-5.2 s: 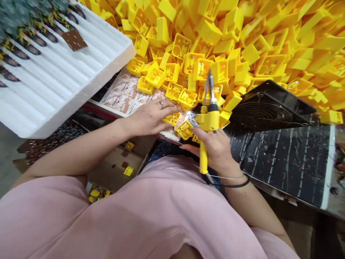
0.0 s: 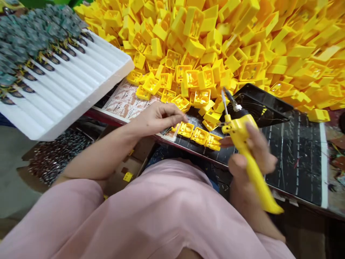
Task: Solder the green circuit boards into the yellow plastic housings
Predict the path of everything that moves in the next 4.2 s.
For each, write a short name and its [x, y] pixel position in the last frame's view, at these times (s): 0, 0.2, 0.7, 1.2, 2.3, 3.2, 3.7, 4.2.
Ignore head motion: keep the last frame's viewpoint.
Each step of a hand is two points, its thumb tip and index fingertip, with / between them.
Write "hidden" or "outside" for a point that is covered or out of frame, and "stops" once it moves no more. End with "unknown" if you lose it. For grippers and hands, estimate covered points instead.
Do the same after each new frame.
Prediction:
yellow soldering gun: hidden [268, 143] [227, 134] [199, 141] hidden [210, 135] [204, 136] [198, 138]
green circuit board with wires: [168, 130] hidden hidden hidden hidden [161, 127] hidden hidden
left hand: [188, 120]/[187, 122] [170, 123]/[171, 124] [168, 122]/[169, 124] [165, 126]/[166, 127] [167, 126]/[166, 126] [165, 120]/[166, 122] stops

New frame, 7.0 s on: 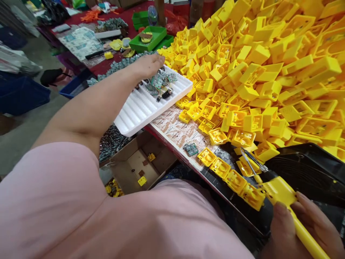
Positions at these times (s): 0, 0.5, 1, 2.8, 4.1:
yellow soldering gun: [279, 192] [280, 193] [285, 198] [251, 204] [261, 207]
right hand: [265, 197]/[298, 195] [268, 195]/[304, 197] [273, 199]/[310, 196] [248, 213]/[265, 226] [258, 218]/[269, 219]

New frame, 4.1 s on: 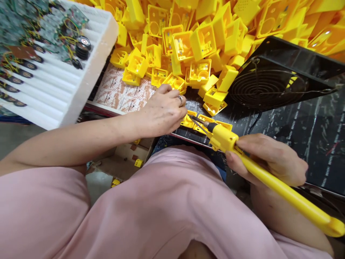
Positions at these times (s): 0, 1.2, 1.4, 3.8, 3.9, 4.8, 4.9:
yellow soldering gun: [223, 139] [217, 134] [211, 134] hidden [262, 115] [300, 154] [303, 157]
green circuit board with wires: hidden hidden hidden outside [118, 42] [174, 124] [170, 125]
left hand: [181, 115]/[174, 116] [181, 108]/[177, 115] [181, 108]/[178, 114] outside outside/[148, 8] [192, 115]/[186, 117] [193, 114]/[175, 112]
right hand: [222, 150]/[228, 147] [215, 142]/[224, 146] [211, 142]/[222, 151] unknown

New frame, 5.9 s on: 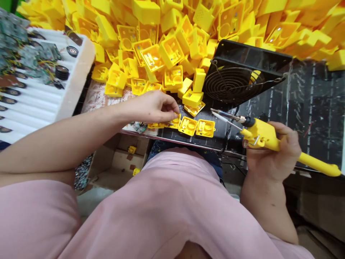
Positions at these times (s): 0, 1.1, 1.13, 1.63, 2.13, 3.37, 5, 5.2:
yellow soldering gun: [262, 135] [229, 145] [226, 145] [214, 143] hidden [228, 149] [249, 143] [257, 140]
left hand: [175, 116]/[177, 116] [179, 118]/[179, 120] [179, 118]/[179, 120] [180, 120]/[179, 120] [180, 120]/[179, 121] [179, 124]/[174, 126] [180, 123]/[175, 125] [172, 125]/[172, 110]
right hand: [290, 133]/[268, 125] [229, 154]/[247, 145] [226, 155]/[242, 148] [213, 152]/[222, 158] unknown

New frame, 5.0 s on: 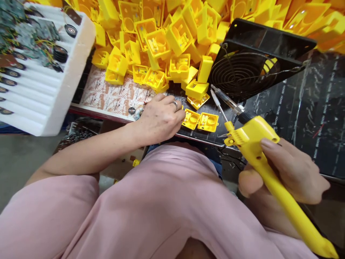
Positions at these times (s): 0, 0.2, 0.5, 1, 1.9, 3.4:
yellow soldering gun: [254, 138] [264, 135] [239, 119] [209, 108] [183, 100] [206, 103]
yellow plastic housing: [191, 119] [191, 119] [191, 119] [188, 121] [169, 116] [159, 116]
yellow plastic housing: [208, 122] [208, 122] [208, 122] hidden hidden [173, 118]
left hand: [182, 115]/[176, 117] [173, 116]/[174, 101] [174, 124]/[183, 113] [149, 94]/[140, 77] [163, 98]/[159, 71] outside
right hand: [234, 168]/[252, 143] [232, 159]/[251, 137] [210, 135]/[209, 131] [187, 127]/[186, 119] [168, 127]/[166, 114] [187, 122]/[183, 114]

